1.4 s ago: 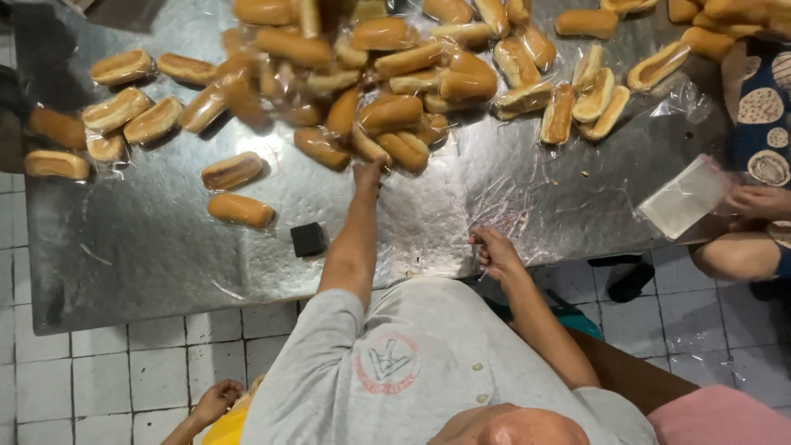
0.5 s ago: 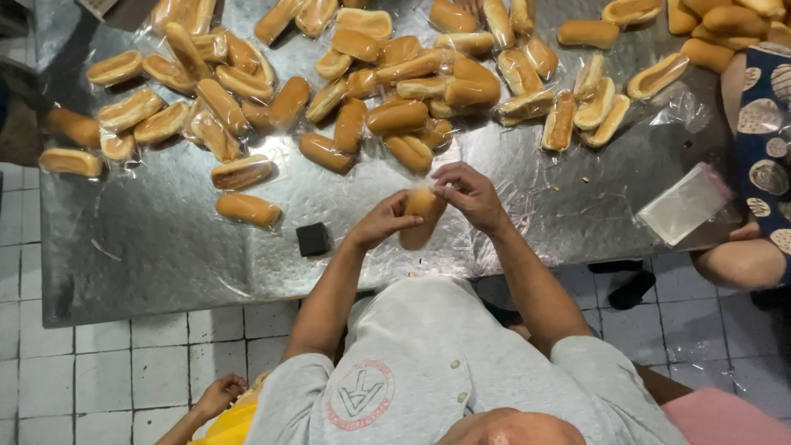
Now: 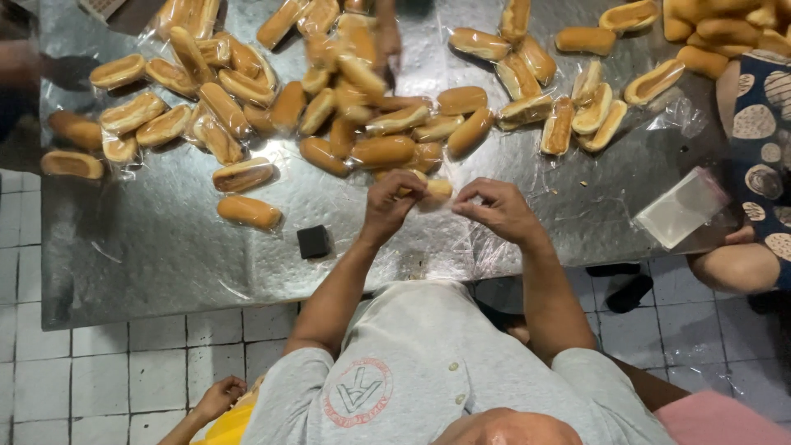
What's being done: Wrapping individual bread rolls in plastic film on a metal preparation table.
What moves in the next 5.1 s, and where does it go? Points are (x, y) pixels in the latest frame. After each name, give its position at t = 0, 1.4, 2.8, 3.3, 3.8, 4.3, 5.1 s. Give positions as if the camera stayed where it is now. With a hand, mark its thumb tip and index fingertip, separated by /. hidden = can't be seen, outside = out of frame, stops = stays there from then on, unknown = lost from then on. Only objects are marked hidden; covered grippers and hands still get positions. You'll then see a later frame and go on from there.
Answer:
bread roll in clear plastic: (430, 192) (427, 257) hidden hidden hidden hidden hidden
bread roll in clear plastic: hidden hidden (392, 223) (414, 221) (404, 205) (414, 213) (417, 235)
left hand: (430, 194)/(425, 190) (426, 256)/(426, 232) (400, 215)/(398, 198) (400, 217)/(398, 207) (404, 210)/(405, 208) (400, 183)/(399, 183) (418, 239)/(417, 224)
right hand: (456, 202)/(456, 199) (424, 237)/(428, 239) (414, 209)/(419, 199) (419, 212)/(417, 206) (406, 220)/(410, 212) (498, 195)/(502, 181) (439, 220)/(440, 228)

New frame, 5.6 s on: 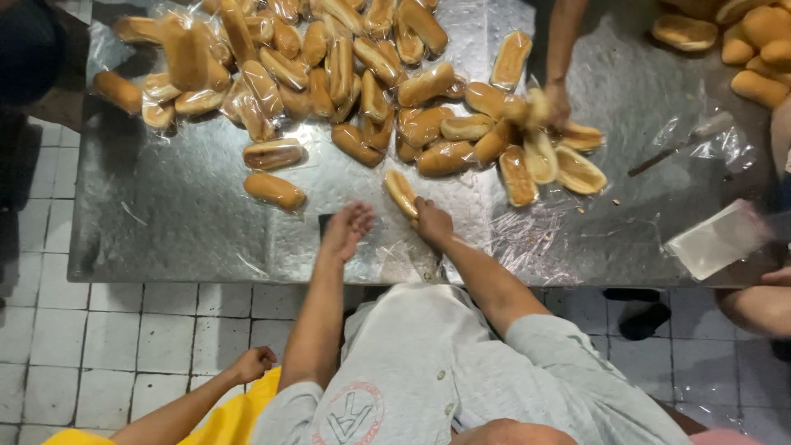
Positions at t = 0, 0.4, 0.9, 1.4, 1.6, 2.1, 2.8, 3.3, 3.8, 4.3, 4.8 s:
bread roll in clear plastic: (402, 195) (400, 211) (417, 239) (432, 220) (437, 217) (444, 212) (435, 230) (301, 93) (257, 84) stops
bread roll in clear plastic: hidden (511, 160) (511, 160) (511, 160) (511, 160) (511, 160) (511, 160) (514, 156) (477, 205) (432, 248) (446, 261)
left hand: (353, 202)/(359, 205) (401, 210)/(401, 188) (424, 222)/(422, 214) (438, 217)/(438, 218) (440, 228)/(440, 222) (430, 187)/(430, 187) (431, 251)/(436, 231) (331, 181)/(334, 177) (457, 242)/(455, 185) (449, 252)/(451, 215) (451, 257)/(450, 244)
right hand: (410, 220)/(414, 205) (440, 211)/(435, 193) (450, 216)/(449, 212) (460, 225)/(460, 222) (439, 238)/(444, 231) (513, 205)/(520, 197) (437, 243)/(443, 242) (508, 190)/(529, 183) (498, 219)/(501, 196) (467, 220)/(471, 217) (471, 240)/(470, 236)

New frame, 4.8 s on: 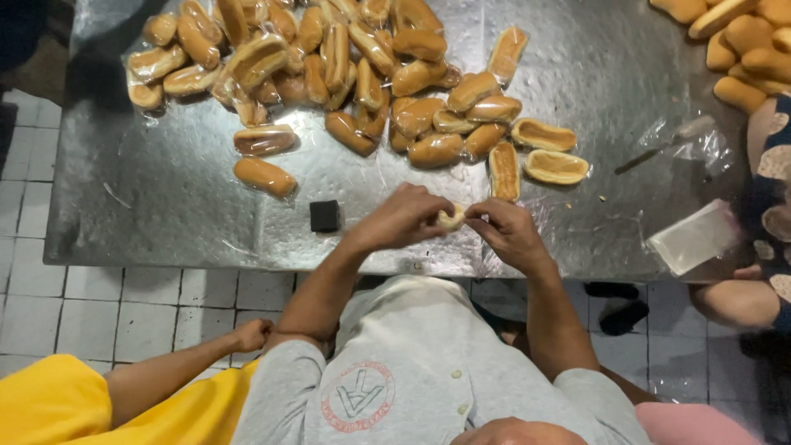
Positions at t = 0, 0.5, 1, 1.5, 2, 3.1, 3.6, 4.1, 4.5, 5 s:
bread roll in clear plastic: (450, 218) (453, 225) (434, 237) (420, 228) (433, 229) (399, 225) (402, 223) (386, 230) (370, 206) (376, 191)
left hand: (447, 235)/(446, 221) (440, 216)/(442, 208) (433, 219)/(432, 222) (429, 214)/(428, 212) (435, 218)/(430, 212) (426, 210)/(423, 204) (425, 189)/(431, 189) (424, 217)/(425, 206) (422, 219)/(416, 219) (426, 219)/(420, 216)
right hand: (467, 218)/(466, 214) (476, 215)/(477, 209) (445, 222)/(447, 218) (475, 217)/(479, 218) (431, 227)/(442, 222) (432, 214)/(439, 213) (526, 183)/(527, 196) (434, 213)/(435, 210) (430, 221)/(433, 216) (418, 227)/(425, 223)

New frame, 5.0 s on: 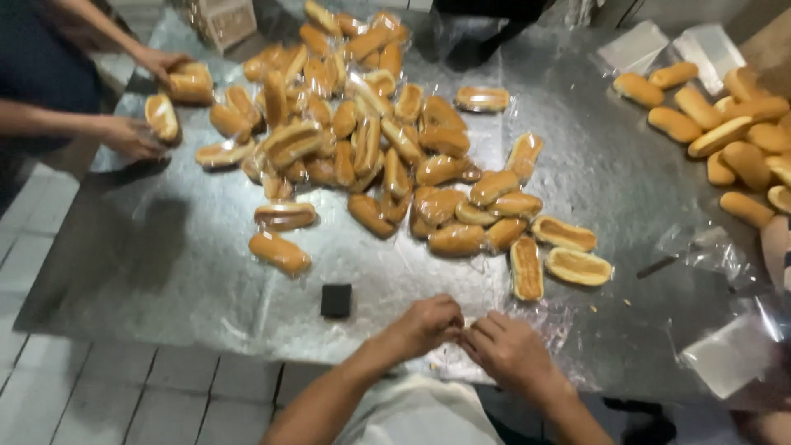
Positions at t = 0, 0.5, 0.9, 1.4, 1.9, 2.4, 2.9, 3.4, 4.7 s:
bread roll in clear plastic: (463, 326) (466, 295) (449, 305) (448, 311) (330, 162) (325, 173) stops
bread roll in clear plastic: (526, 268) (526, 268) (526, 268) (526, 268) (516, 264) (463, 317) (458, 307) (482, 290) (466, 312)
left hand: (464, 328)/(458, 324) (458, 301)/(455, 298) (447, 272)/(444, 271) (443, 332)/(440, 313) (351, 257)/(344, 251) (464, 338)/(475, 308) (469, 314)/(472, 282) (460, 288)/(461, 281) (466, 320)/(469, 306)
right hand: (458, 339)/(466, 335) (509, 326)/(505, 324) (472, 296)/(471, 283) (451, 333)/(452, 336) (510, 286)/(520, 294) (486, 311)/(477, 326) (489, 281)/(491, 279) (496, 294)/(496, 290) (461, 330)/(467, 330)

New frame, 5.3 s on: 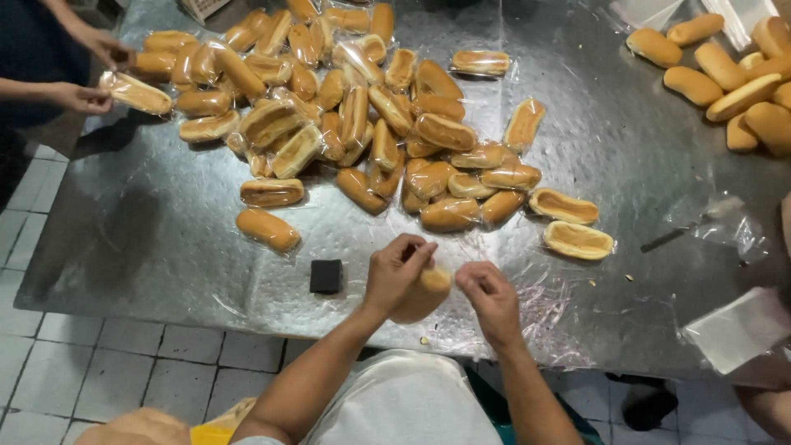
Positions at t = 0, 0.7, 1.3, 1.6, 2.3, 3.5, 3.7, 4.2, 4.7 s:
bread roll in clear plastic: (421, 294) (418, 266) (274, 141) stops
bread roll in clear plastic: (501, 206) (501, 206) (495, 237) (471, 329) (457, 343) (446, 341) (438, 345) (484, 389) (484, 402)
left hand: (438, 246)/(432, 250) (400, 268)/(403, 265) (390, 276)/(386, 270) (457, 335)/(463, 278) (441, 357)/(441, 330) (432, 318)/(434, 313) (435, 332)/(433, 329) (471, 374)/(471, 376) (481, 378)/(475, 370)
right hand: (458, 278)/(457, 273) (481, 256)/(476, 264) (510, 240)/(513, 246) (475, 318)/(479, 312) (476, 341)/(488, 356) (470, 340)/(465, 331) (479, 350)/(477, 344) (477, 380)/(478, 381) (502, 400)/(511, 405)

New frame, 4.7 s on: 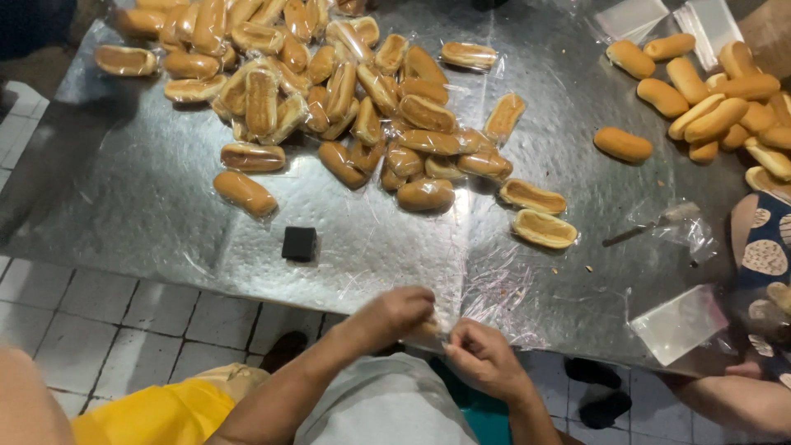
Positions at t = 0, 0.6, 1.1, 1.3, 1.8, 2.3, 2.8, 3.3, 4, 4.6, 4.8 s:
bread roll in clear plastic: (426, 329) (410, 331) (386, 319) (376, 311) (389, 260) (360, 269) (260, 133) (277, 173) stops
bread roll in clear plastic: (425, 194) (425, 194) (425, 194) (425, 194) (425, 194) (425, 194) (424, 193) (395, 317) (376, 299) (380, 302) (374, 306)
left hand: (433, 328)/(429, 318) (410, 324)/(405, 323) (391, 314)/(388, 309) (374, 262)/(369, 264) (377, 243)/(371, 249) (358, 273)/(352, 261) (311, 277)/(311, 274) (384, 306)/(391, 261) (374, 296)/(374, 290) (383, 307)/(379, 297) (376, 293)/(374, 291)
right hand: (451, 348)/(458, 353) (429, 334)/(426, 328) (416, 333)/(418, 338) (510, 296)/(525, 305) (408, 262)/(414, 258) (427, 264)/(423, 271) (449, 189)/(453, 188) (402, 295)/(395, 283) (397, 303)/(393, 299) (373, 315)/(380, 310) (381, 315)/(388, 314)

